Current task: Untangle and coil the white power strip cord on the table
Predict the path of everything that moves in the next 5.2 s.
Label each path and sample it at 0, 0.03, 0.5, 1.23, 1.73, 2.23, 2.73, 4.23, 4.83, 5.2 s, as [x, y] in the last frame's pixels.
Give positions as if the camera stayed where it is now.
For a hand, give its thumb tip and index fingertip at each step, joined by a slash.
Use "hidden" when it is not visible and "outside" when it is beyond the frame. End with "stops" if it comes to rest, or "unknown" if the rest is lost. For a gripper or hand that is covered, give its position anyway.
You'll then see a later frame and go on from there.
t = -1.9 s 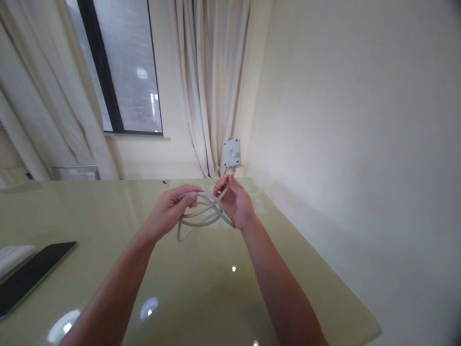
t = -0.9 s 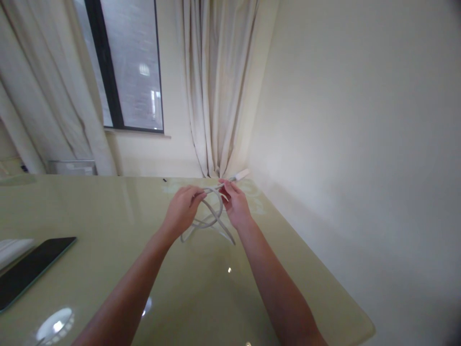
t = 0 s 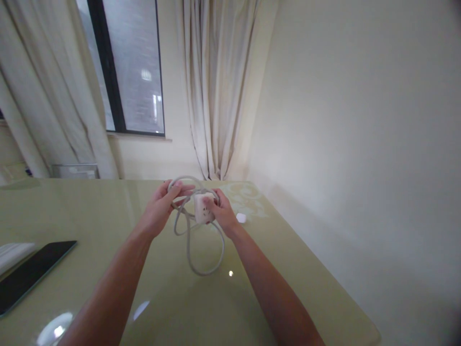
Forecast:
white extension cord with small socket block: [200, 215] [201, 217] [212, 227] [219, 208] [217, 212] [211, 235] [210, 238] [217, 227] [212, 227] [209, 231]
left hand: [182, 181]/[183, 188] [184, 182]/[185, 188] [202, 195]/[194, 185] [127, 191]/[122, 196] [138, 195]/[134, 191] [154, 208]/[151, 209] [201, 230]/[200, 231] [160, 196]/[164, 200] [195, 225]/[194, 223] [199, 224]/[201, 222]
right hand: [204, 197]/[206, 197] [208, 192]/[208, 196] [214, 186]/[211, 195] [280, 182]/[273, 200] [267, 180]/[266, 195] [235, 201]/[247, 214] [240, 224]/[241, 220] [262, 173]/[253, 176] [269, 171]/[260, 174] [266, 173]/[255, 178]

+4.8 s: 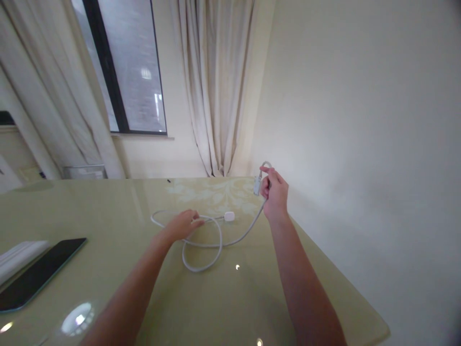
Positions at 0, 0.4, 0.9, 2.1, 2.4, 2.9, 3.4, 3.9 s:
white extension cord with small socket block: [215, 223] [212, 227] [204, 201] [241, 237] [238, 238] [201, 200] [223, 234] [206, 207]
left hand: [198, 221]/[197, 219] [202, 219]/[205, 218] [157, 177]/[154, 159] [206, 214]/[202, 220] [198, 221]/[198, 224] [66, 80]/[87, 79] [122, 119]/[126, 119] [47, 63]/[89, 76]
right hand: [270, 165]/[261, 168] [268, 166]/[257, 173] [308, 171]/[295, 170] [342, 160]/[324, 161] [337, 160]/[323, 158] [342, 106]/[331, 116] [316, 133]/[311, 141] [283, 78]/[281, 89]

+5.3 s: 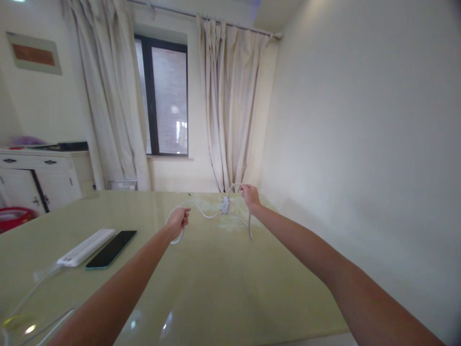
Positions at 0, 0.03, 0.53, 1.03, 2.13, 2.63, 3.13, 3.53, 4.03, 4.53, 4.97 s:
white extension cord with small socket block: [212, 215] [213, 215] [211, 214] [211, 221] [211, 212] [210, 228] [219, 222] [219, 234] [229, 251] [232, 236] [223, 240]
left hand: [192, 204]/[191, 205] [193, 203]/[193, 205] [223, 198]/[226, 207] [218, 200]/[218, 211] [175, 170]/[170, 179] [191, 193]/[179, 202] [219, 213]/[211, 211] [214, 209]/[208, 205] [232, 229]/[232, 226] [230, 215]/[226, 215] [225, 223]/[219, 222]
right hand: [241, 184]/[239, 190] [241, 185]/[238, 191] [228, 203]/[225, 209] [219, 228]/[220, 231] [237, 214]/[236, 214] [247, 190]/[245, 194] [216, 198]/[219, 198] [218, 209]/[214, 206] [225, 217]/[221, 218] [229, 216]/[229, 219] [228, 222]/[231, 224]

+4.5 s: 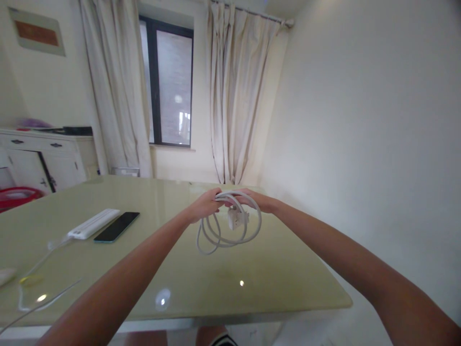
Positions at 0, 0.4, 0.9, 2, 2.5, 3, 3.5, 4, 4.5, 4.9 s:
white extension cord with small socket block: [229, 220] [221, 224] [230, 223] [252, 214] [255, 215] [256, 216] stops
left hand: [228, 202]/[224, 202] [223, 209]/[218, 208] [233, 201]/[223, 211] [240, 214]/[239, 209] [244, 213]/[243, 209] [247, 223]/[250, 216] [246, 225]/[252, 217] [242, 218]/[246, 216] [214, 245]/[210, 254] [214, 239]/[210, 247]
right hand: [228, 202]/[227, 205] [226, 208]/[229, 211] [236, 191]/[235, 208] unknown

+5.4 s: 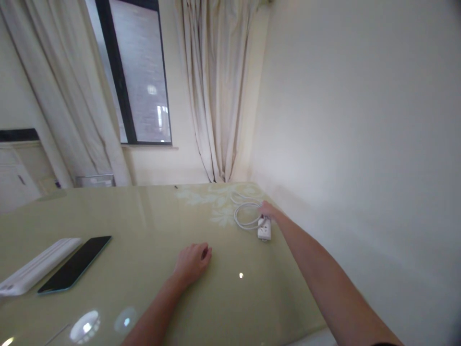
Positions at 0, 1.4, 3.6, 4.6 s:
white extension cord with small socket block: hidden [217, 207] [215, 200] [205, 214]
left hand: [209, 249]/[205, 260] [174, 213]/[167, 215] [160, 206]/[160, 205] [213, 222]/[212, 216]

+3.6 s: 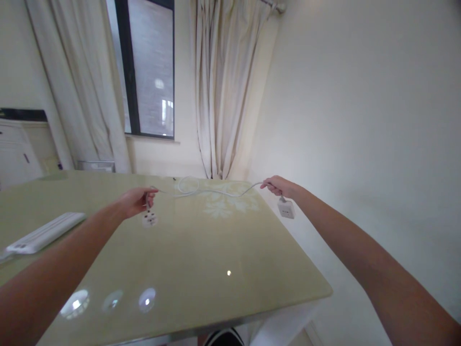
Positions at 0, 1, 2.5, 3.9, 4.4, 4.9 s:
white extension cord with small socket block: [209, 191] [199, 202] [213, 202] [204, 210] [217, 192] [221, 195]
left hand: [159, 192]/[159, 191] [205, 209]/[205, 205] [210, 202]/[205, 206] [196, 186]/[199, 189] [114, 162]/[127, 167] [137, 132]/[135, 132]
right hand: [262, 183]/[260, 187] [214, 194]/[216, 196] [212, 207]/[219, 183] [213, 209]/[207, 209] [301, 186]/[298, 187] [294, 156]/[291, 155]

